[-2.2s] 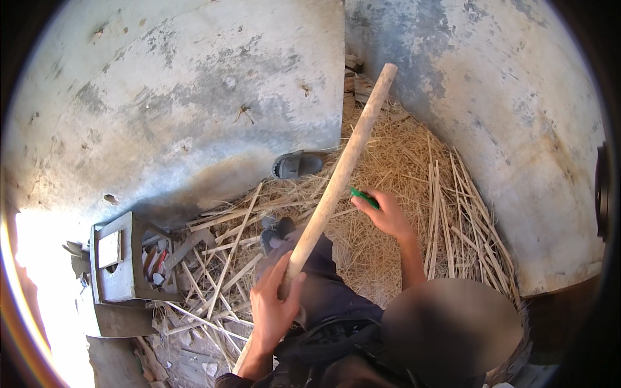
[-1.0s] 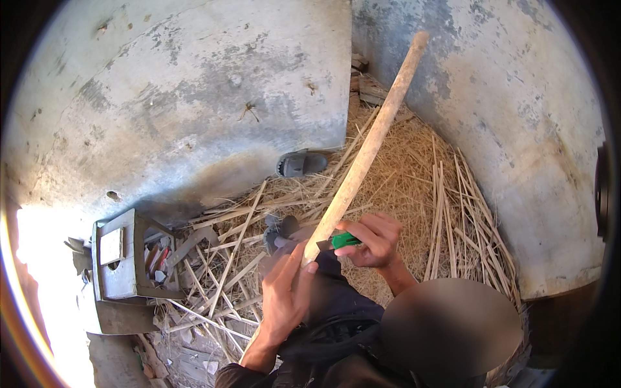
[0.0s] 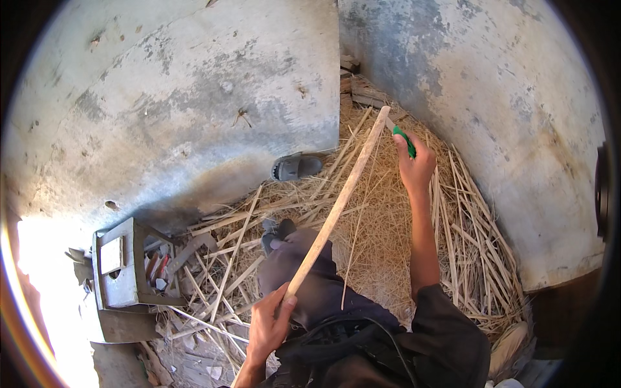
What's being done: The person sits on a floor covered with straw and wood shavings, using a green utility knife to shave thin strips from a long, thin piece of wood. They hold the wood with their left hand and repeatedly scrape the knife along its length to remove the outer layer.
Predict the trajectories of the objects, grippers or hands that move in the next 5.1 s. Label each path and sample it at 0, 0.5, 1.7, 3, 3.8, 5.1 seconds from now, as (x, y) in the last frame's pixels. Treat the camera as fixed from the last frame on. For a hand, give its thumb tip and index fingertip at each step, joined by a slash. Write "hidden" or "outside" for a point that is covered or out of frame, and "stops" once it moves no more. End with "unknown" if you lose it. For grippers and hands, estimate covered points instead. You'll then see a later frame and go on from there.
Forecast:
long split bamboo strip: (333, 218) (307, 206) (315, 182) (330, 180) (328, 188) (335, 197)
green utility knife: (402, 137) (425, 128) (334, 234) (333, 239) (342, 218) (353, 217)
left hand: (294, 299)/(289, 285) (273, 290)/(289, 282) (282, 257)/(306, 267) (312, 266)/(313, 256) (309, 279)/(304, 277) (307, 293)/(297, 287)
right hand: (397, 136)/(400, 132) (421, 133)/(415, 130) (331, 247)/(333, 224) (329, 249)/(324, 226) (338, 228)/(334, 206) (338, 234)/(336, 211)

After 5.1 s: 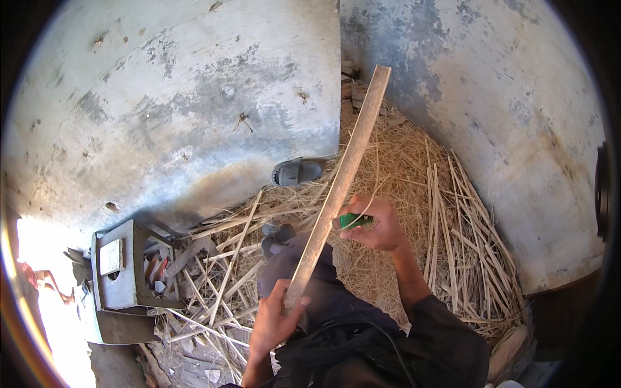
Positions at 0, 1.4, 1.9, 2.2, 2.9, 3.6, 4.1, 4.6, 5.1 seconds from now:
long split bamboo strip: (335, 202) (336, 195) (341, 214) (328, 195) (338, 195) (331, 210) (337, 235) (326, 243) (312, 219)
green utility knife: (352, 221) (354, 220) (375, 189) (362, 226) (343, 238) (346, 230) (386, 172) (383, 154) (373, 192)
left hand: (307, 297)/(297, 291) (309, 289)/(301, 288) (310, 300)/(300, 297) (310, 290)/(300, 281) (310, 282)/(300, 285) (307, 294)/(296, 298) (303, 313)/(294, 316) (299, 320)/(290, 324) (287, 305)/(290, 313)
right hand: (338, 238)/(336, 216) (348, 222)/(349, 205) (376, 191)/(364, 190) (354, 231)/(348, 215) (333, 247)/(337, 225) (338, 236)/(342, 217) (373, 182)/(370, 175) (384, 152)/(380, 148) (366, 193)/(371, 187)

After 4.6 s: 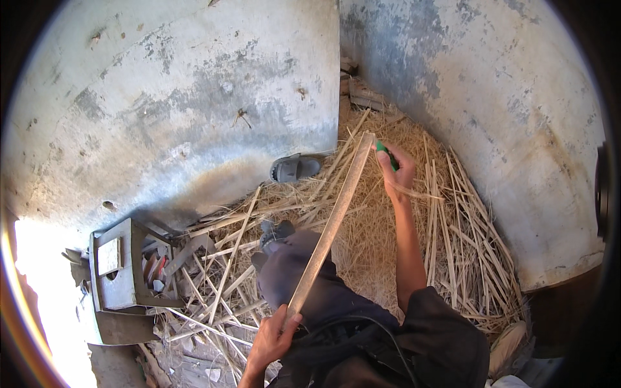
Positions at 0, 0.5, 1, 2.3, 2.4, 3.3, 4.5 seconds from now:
long split bamboo strip: (327, 240) (313, 215) (316, 210) (342, 206) (345, 204) (340, 192) (333, 185)
green utility knife: (383, 149) (373, 188) (379, 171) (426, 170) (425, 173) (388, 193) (336, 236)
left hand: (301, 318)/(292, 322) (289, 303)/(292, 311) (287, 285)/(313, 305) (303, 268)/(329, 290) (306, 264)/(331, 286) (310, 245)/(337, 254) (320, 263)/(331, 263)
right hand: (384, 148)/(380, 144) (366, 189)/(370, 183) (370, 175)/(358, 161) (394, 168)/(387, 154) (397, 172)/(395, 151) (347, 198)/(366, 154) (329, 248)/(330, 225)

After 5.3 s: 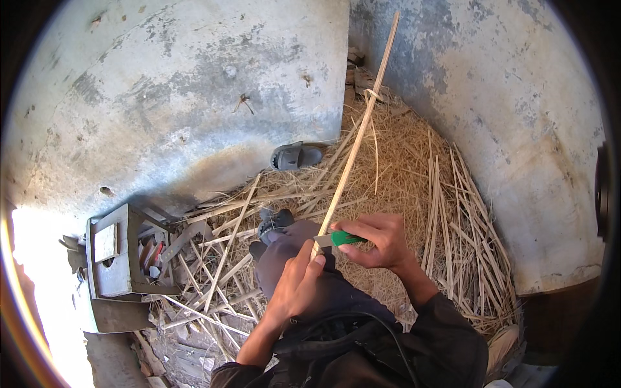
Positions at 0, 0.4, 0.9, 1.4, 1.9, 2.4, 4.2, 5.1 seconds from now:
long split bamboo strip: (343, 178) (345, 175) (344, 177) (337, 183) (341, 191) (338, 180) (332, 185) (341, 181)
green utility knife: (342, 239) (341, 238) (340, 239) (336, 239) (396, 165) (364, 229) (387, 194) (343, 237)
left hand: (318, 254)/(323, 250) (322, 256)/(317, 251) (318, 258)/(314, 258) (310, 259)/(306, 263) (312, 280)/(305, 280) (312, 265)/(303, 265) (305, 273)/(296, 275) (315, 271)/(302, 268)
right hand: (341, 245)/(338, 225) (341, 244)/(337, 222) (341, 242)/(339, 222) (336, 242)/(334, 223) (393, 167)/(393, 160) (354, 235)/(354, 217) (378, 199)/(375, 184) (337, 242)/(337, 222)

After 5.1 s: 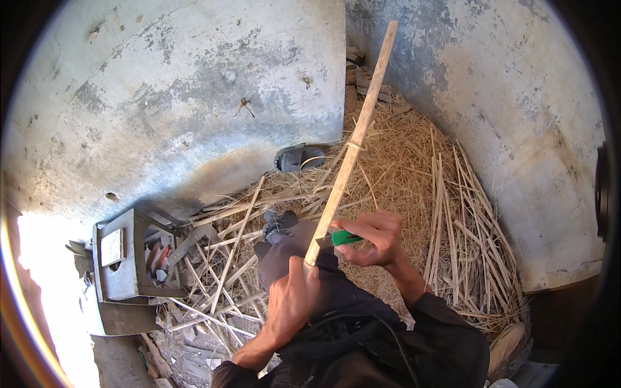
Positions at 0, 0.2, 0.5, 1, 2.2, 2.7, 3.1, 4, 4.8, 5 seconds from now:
long split bamboo strip: (341, 182) (339, 182) (349, 198) (335, 204) (405, 227) (352, 183) (271, 136) (346, 165) (338, 161) (340, 159)
green utility knife: (343, 238) (341, 237) (389, 177) (380, 164) hidden (318, 158) (346, 170) (379, 199) (346, 230) (337, 238)
left hand: (316, 271)/(303, 269) (314, 271)/(301, 269) (315, 285)/(304, 286) (308, 294)/(297, 293) (338, 297)/(320, 286) (305, 229)/(288, 219) (251, 196)/(238, 200) (297, 257)/(317, 278) (297, 256)/(317, 261) (298, 255)/(318, 259)
right hand: (337, 243)/(336, 223) (339, 240)/(338, 220) (381, 178)/(382, 164) (371, 168)/(371, 154) (349, 176)/(357, 172) (327, 159)/(329, 154) (347, 176)/(351, 168) (381, 206)/(364, 196) (338, 243)/(339, 214) (331, 251)/(334, 223)

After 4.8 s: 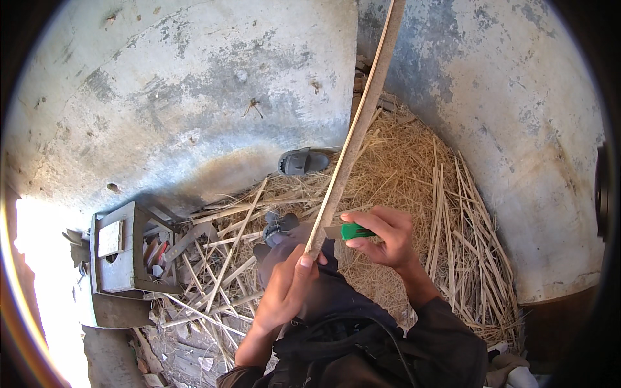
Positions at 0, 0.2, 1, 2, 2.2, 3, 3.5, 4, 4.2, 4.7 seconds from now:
long split bamboo strip: (347, 163) (349, 162) (351, 162) (356, 172) (356, 187) (354, 181) (358, 197) (347, 181) (354, 181) (357, 175)
green utility knife: (352, 231) (343, 238) (345, 234) (378, 206) (444, 155) (349, 230) (417, 155) (353, 230) (346, 238) (342, 244)
left hand: (304, 254)/(322, 260) (305, 253)/(323, 259) (310, 251)/(324, 263) (312, 259)/(320, 270) (312, 268)/(320, 281) (313, 261)/(321, 271) (311, 279)/(316, 294) (305, 262)/(311, 269) (311, 264)/(312, 265) (319, 260)/(310, 256)
right hand: (343, 244)/(346, 215) (336, 251)/(341, 223) (339, 245)/(345, 216) (379, 203)/(386, 187) (431, 166)/(428, 159) (339, 243)/(351, 217) (415, 159)/(411, 156) (340, 243)/(353, 222) (336, 251)/(349, 230) (332, 258)/(343, 237)

